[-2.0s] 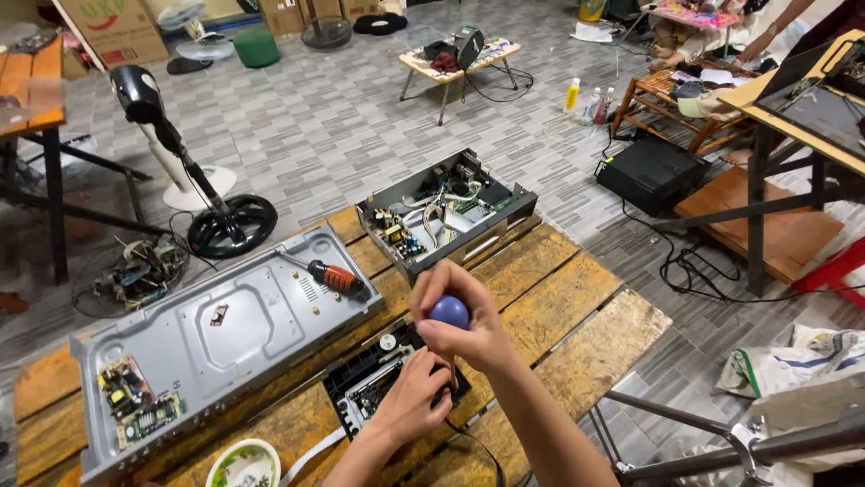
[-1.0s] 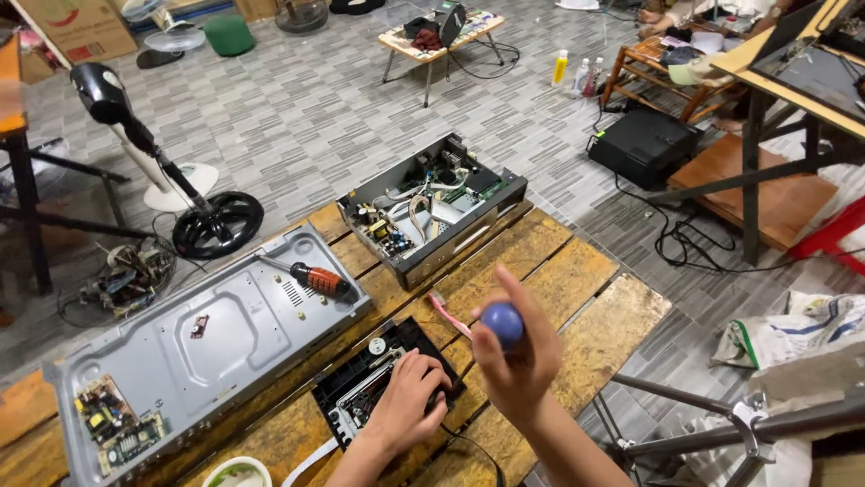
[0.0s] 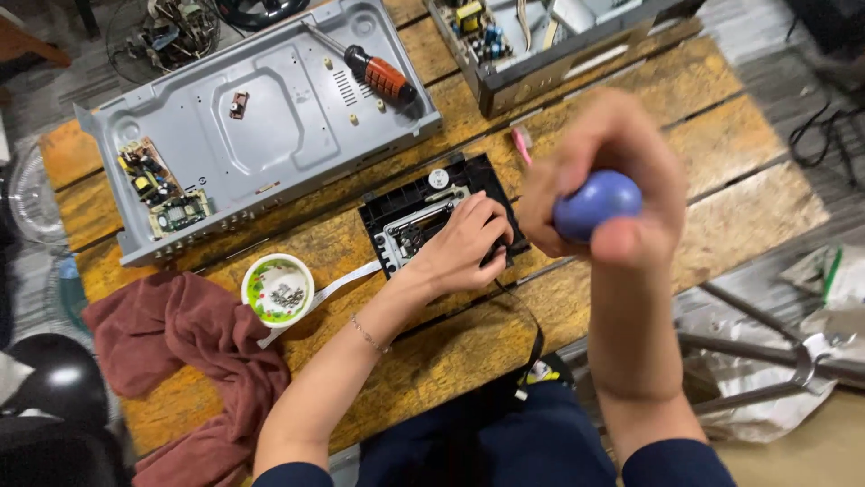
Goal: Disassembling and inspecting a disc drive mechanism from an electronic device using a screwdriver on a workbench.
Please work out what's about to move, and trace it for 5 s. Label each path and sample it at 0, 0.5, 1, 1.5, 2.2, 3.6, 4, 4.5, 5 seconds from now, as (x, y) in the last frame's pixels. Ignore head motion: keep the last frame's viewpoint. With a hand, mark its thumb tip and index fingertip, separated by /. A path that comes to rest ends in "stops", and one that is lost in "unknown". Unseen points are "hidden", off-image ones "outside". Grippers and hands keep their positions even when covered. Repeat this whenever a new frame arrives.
blue-handled screwdriver: (592, 208) (542, 170) (599, 195) (522, 178) (539, 164) (538, 202) (548, 236) (560, 246) (574, 312)
left hand: (501, 249)/(505, 238) (501, 248)/(506, 237) (499, 250)/(504, 243) (499, 256)/(517, 215) (497, 254)/(506, 235) (525, 263)/(530, 188) (544, 262)/(557, 171) (504, 272)/(520, 204) (528, 264)/(537, 215)
right hand: (606, 252)/(572, 184) (578, 122)/(513, 116) (591, 217)/(550, 211) (465, 202)/(492, 135) (554, 173)/(505, 148) (516, 258)/(484, 196) (511, 312)/(530, 203) (518, 267)/(505, 243) (559, 411)/(532, 290)

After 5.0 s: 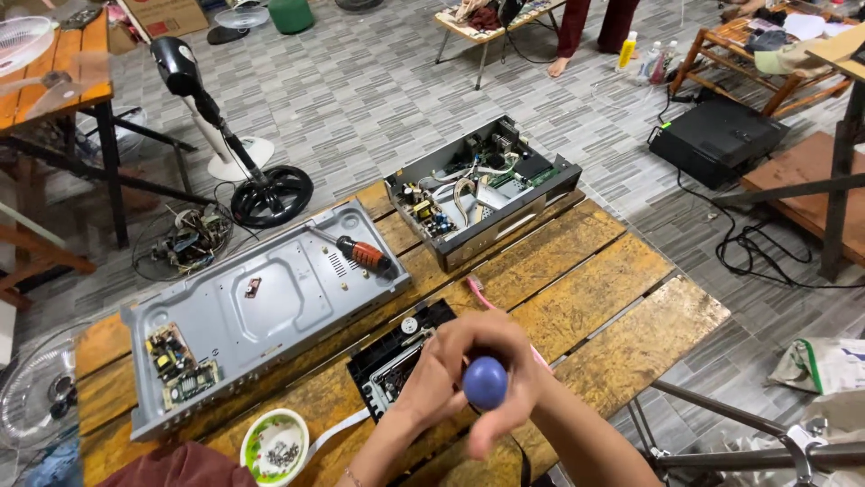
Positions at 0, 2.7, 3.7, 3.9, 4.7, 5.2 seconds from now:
blue-handled screwdriver: (484, 383) hidden (581, 364) (575, 366) (457, 333) (474, 328)
left hand: (487, 379)/(487, 338) (478, 371)/(479, 370) (472, 376)/(477, 358) stops
right hand: (478, 447)/(462, 377) outside (547, 341)/(569, 346) (540, 342)/(565, 348) (457, 365)/(432, 333) (485, 326)/(467, 336)

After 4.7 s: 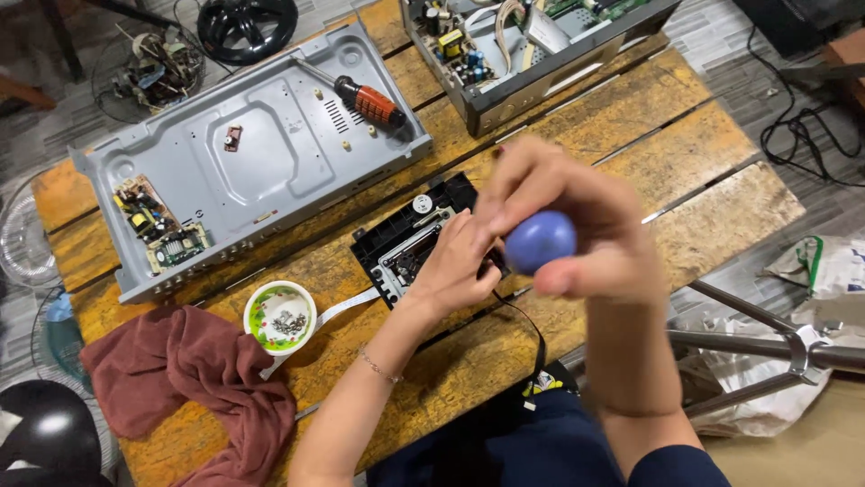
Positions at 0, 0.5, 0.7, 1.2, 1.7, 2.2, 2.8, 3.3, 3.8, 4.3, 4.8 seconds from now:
blue-handled screwdriver: (538, 243) (571, 240) (520, 258) (427, 246) (431, 325) (405, 398) (522, 194) (565, 176) (521, 199) (548, 195) (557, 257)
left hand: (493, 266)/(499, 246) (497, 264)/(499, 249) (645, 245)/(623, 218) (591, 240)/(587, 226) (504, 263)/(506, 256) (492, 274)/(505, 255) (493, 261)/(499, 254) (485, 262)/(496, 256) (487, 267)/(500, 248) (491, 268)/(494, 249) (497, 276)/(496, 221)
right hand: (538, 293)/(495, 236) (596, 242)/(555, 249) (538, 273)/(502, 289) (401, 290)/(360, 218) (436, 392)/(395, 324) (400, 439)/(356, 383) (455, 243)/(495, 157) (603, 170)/(533, 109) (529, 214)/(469, 189) (545, 218)/(506, 167) (570, 307)/(520, 248)

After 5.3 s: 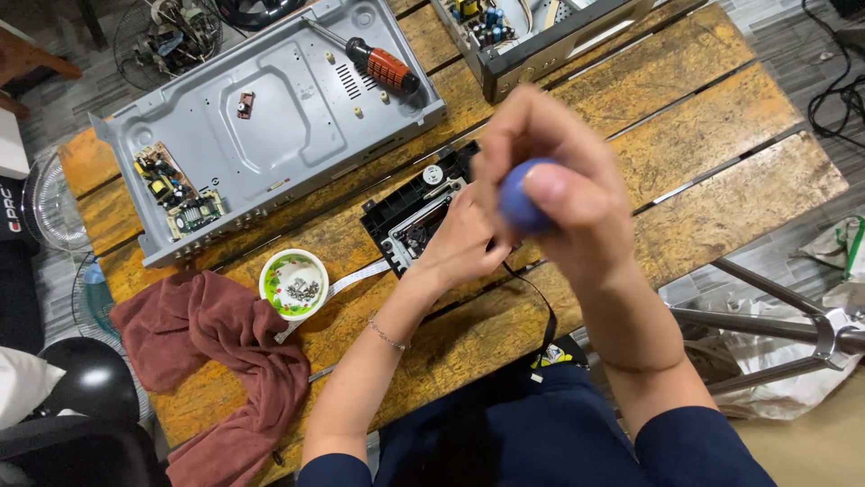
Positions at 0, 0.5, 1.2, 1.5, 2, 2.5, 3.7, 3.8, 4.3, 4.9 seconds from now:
blue-handled screwdriver: (524, 199) (492, 287) (557, 182) (518, 191) (542, 184) (629, 176) (615, 177) (607, 171) (579, 142) (633, 152)
left hand: (505, 244)/(500, 213) (504, 221)/(509, 222) (527, 215)/(523, 213) (520, 222)/(511, 217) (539, 228)/(531, 202) (516, 235)/(515, 219) (543, 222)/(537, 214) (542, 228)/(543, 214) (553, 216)/(554, 204) (560, 242)/(570, 232)
right hand: (503, 204)/(487, 187) (503, 367)/(443, 317) (531, 230)/(495, 120) (567, 186)/(483, 189) (539, 217)/(504, 204) (595, 213)/(560, 177) (641, 165)/(583, 137) (631, 172)/(566, 154) (615, 117)/(565, 128) (609, 181)/(606, 184)

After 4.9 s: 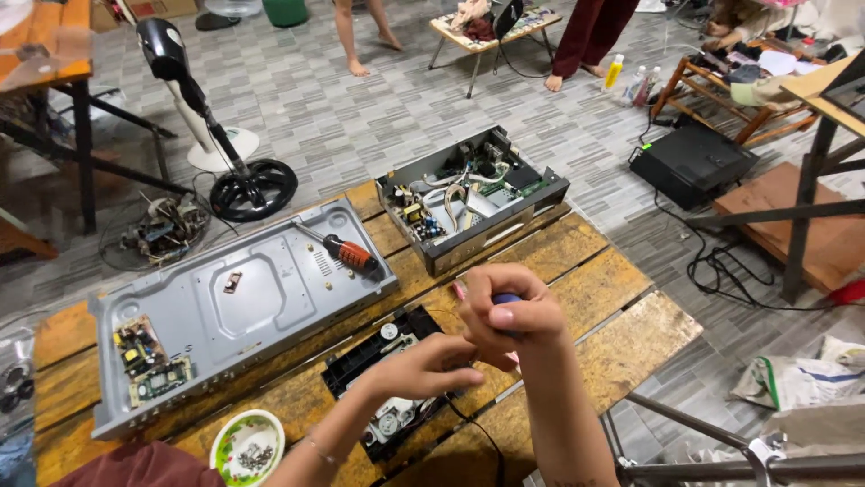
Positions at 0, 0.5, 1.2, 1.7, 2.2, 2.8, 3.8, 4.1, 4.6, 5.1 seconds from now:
blue-handled screwdriver: (504, 304) (514, 297) (514, 314) (511, 306) (498, 307) (523, 327) (512, 296) (513, 328) (515, 301) (520, 345)
left hand: (486, 377)/(493, 369) (487, 353)/(496, 353) (476, 357)/(482, 350) (488, 357)/(474, 346) (481, 369)/(482, 354) (476, 375)/(481, 364) (480, 373)/(477, 357) (478, 378)/(482, 364) (486, 372)/(461, 368) (473, 379)/(480, 368)
right hand: (491, 322)/(495, 326) (500, 316)/(492, 308) (512, 345)/(489, 327) (487, 313)/(492, 279) (486, 328)/(470, 291) (504, 308)/(489, 329) (454, 292)/(474, 279) (467, 340)/(474, 320) (462, 315)/(472, 285) (532, 369)/(459, 347)

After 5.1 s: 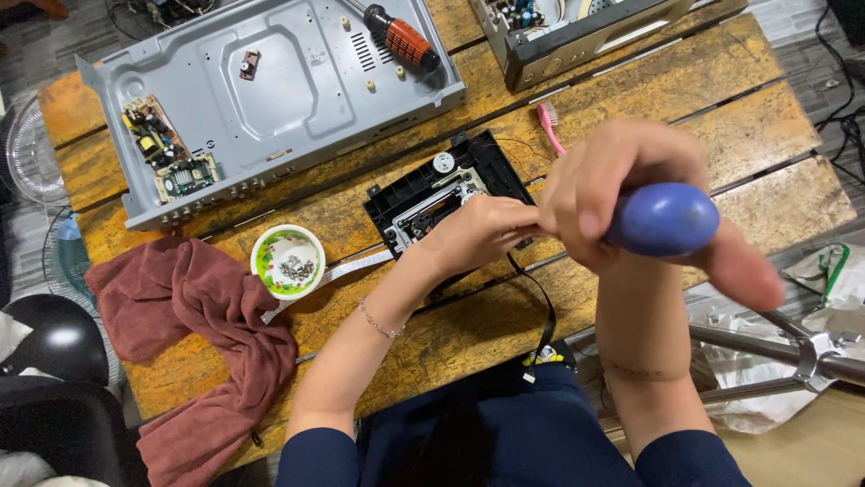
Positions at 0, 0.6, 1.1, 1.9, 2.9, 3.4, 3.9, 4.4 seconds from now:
blue-handled screwdriver: (654, 221) (655, 232) (573, 188) (352, 131) (380, 238) (383, 233) (382, 228) (396, 239)
left hand: (544, 238)/(557, 227) (556, 250)/(554, 219) (538, 236)/(537, 223) (496, 171)/(487, 170) (486, 173)/(480, 179) (483, 171)/(478, 178) (486, 173)/(480, 181) (488, 177)/(482, 185)
right hand: (758, 303)/(595, 226) (579, 225)/(610, 212) (661, 199)/(621, 157) (532, 230)/(531, 226) (542, 226)/(539, 228) (549, 222)/(542, 222) (537, 229)/(544, 228) (546, 228)/(537, 229)

